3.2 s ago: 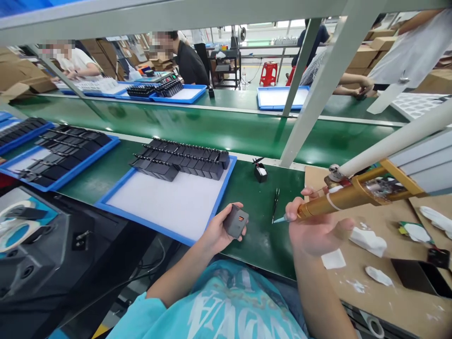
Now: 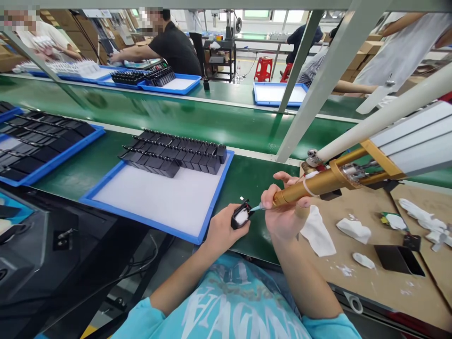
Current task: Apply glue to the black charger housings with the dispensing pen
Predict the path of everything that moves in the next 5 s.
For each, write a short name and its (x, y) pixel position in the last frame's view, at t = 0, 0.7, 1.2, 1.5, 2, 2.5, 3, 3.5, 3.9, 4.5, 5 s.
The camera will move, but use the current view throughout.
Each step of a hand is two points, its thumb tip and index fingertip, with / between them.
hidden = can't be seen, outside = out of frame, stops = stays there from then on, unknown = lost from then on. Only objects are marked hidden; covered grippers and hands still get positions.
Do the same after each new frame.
gold glue dispensing pen: (338, 176) (325, 175) (326, 178) (329, 181) (352, 180) (359, 179) (359, 181) (359, 181) (352, 181) stops
black charger housing: (241, 217) (245, 213) (246, 213) (242, 214) (246, 210) (246, 212) (245, 215) (244, 218) (234, 214) (209, 198) (175, 164)
left hand: (246, 221)/(243, 211) (252, 219)/(248, 206) (253, 218)/(249, 205) (249, 220)/(246, 209) (248, 205)/(252, 199) (250, 215)/(259, 212) (249, 220)/(252, 213) (238, 200)/(244, 201) (228, 198)/(234, 197) (206, 192)/(207, 186) (182, 170)/(180, 160)
right hand: (306, 197)/(288, 184) (301, 199)/(285, 173) (306, 201)/(286, 175) (311, 202)/(289, 176) (330, 201)/(308, 183) (331, 201)/(313, 186) (332, 201)/(315, 187) (333, 199)/(318, 181) stops

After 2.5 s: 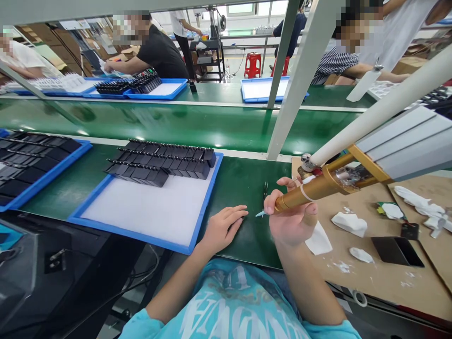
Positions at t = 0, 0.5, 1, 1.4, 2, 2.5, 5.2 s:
gold glue dispensing pen: (331, 181) (331, 183) (332, 182) (325, 184) (327, 183) (324, 183) (366, 119)
black charger housing: (231, 219) (229, 223) (226, 228) (212, 226) (185, 210) (153, 175) hidden
left hand: (241, 219)/(250, 214) (242, 223)/(244, 216) (224, 206)/(233, 206) (214, 205)/(221, 203) (193, 200)/(195, 193) (170, 178)/(168, 167) unknown
right hand: (313, 201)/(296, 186) (315, 202)/(298, 187) (316, 199)/(302, 181) (315, 199)/(302, 181) (318, 200)/(303, 177) (319, 200)/(302, 178) outside/(417, 225)

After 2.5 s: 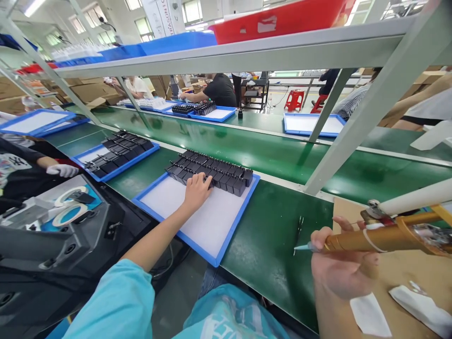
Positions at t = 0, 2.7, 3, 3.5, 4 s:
gold glue dispensing pen: (399, 235) (446, 178) stops
black charger housing: (207, 182) hidden hidden hidden (217, 188)
black charger housing: hidden outside outside outside (300, 279)
right hand: (381, 255)/(357, 224) outside outside outside (293, 291)/(304, 253)

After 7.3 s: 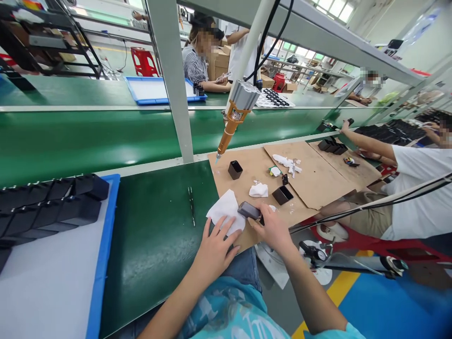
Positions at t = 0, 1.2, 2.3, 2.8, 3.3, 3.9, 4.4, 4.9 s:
black charger housing: (249, 211) (236, 204) (251, 197) (249, 200) (248, 201) (266, 192) stops
right hand: (253, 218)/(255, 211) (238, 208)/(239, 198) (247, 203)/(252, 195) (248, 202)/(252, 200) (246, 202)/(252, 199) (251, 201)/(255, 198) (251, 196)/(258, 196) (270, 187)/(256, 198)

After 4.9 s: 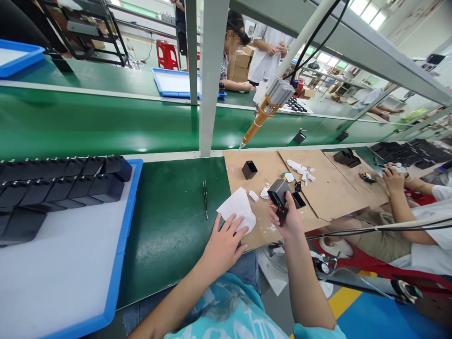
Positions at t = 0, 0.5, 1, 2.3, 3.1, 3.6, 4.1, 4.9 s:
black charger housing: (279, 193) (264, 208) (274, 205) (245, 218) (245, 221) (265, 211) (262, 214) (267, 215)
left hand: (247, 243)/(249, 230) (248, 243)/(249, 230) (247, 240)/(249, 226) (236, 226)/(234, 235) (241, 230)/(235, 241) (237, 227)/(238, 236) (243, 232)/(246, 233) (240, 233)/(244, 225)
right hand: (287, 191)/(269, 200) (270, 211)/(274, 213) (272, 206)/(268, 216) (249, 215)/(243, 216) (245, 220)/(246, 207) (272, 204)/(261, 213) (267, 207)/(255, 216) (274, 213)/(264, 213)

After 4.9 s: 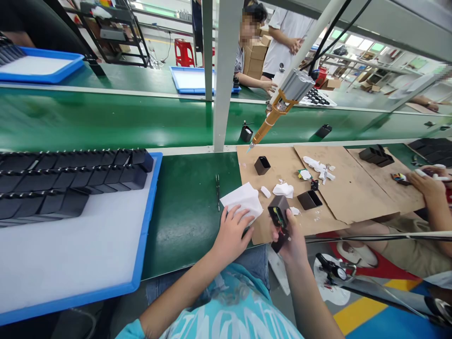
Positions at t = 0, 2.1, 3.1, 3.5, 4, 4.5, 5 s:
black charger housing: (279, 211) (288, 209) (262, 226) (268, 232) (280, 221) (278, 215) (268, 214)
black charger housing: hidden (193, 131) (182, 203) stops
green circuit board with black cap: (279, 229) hidden hidden hidden hidden hidden (256, 230)
left hand: (250, 226)/(255, 219) (203, 130)/(189, 117) (247, 248)/(252, 218) (245, 237)/(250, 214) (243, 236)/(249, 219) (251, 236)/(252, 231) (253, 234)/(252, 241)
right hand: (286, 209)/(276, 209) (291, 209)/(287, 201) (268, 227)/(263, 214) (273, 237)/(277, 223) (269, 231)/(272, 217) (275, 221)/(270, 217) (270, 216)/(258, 218)

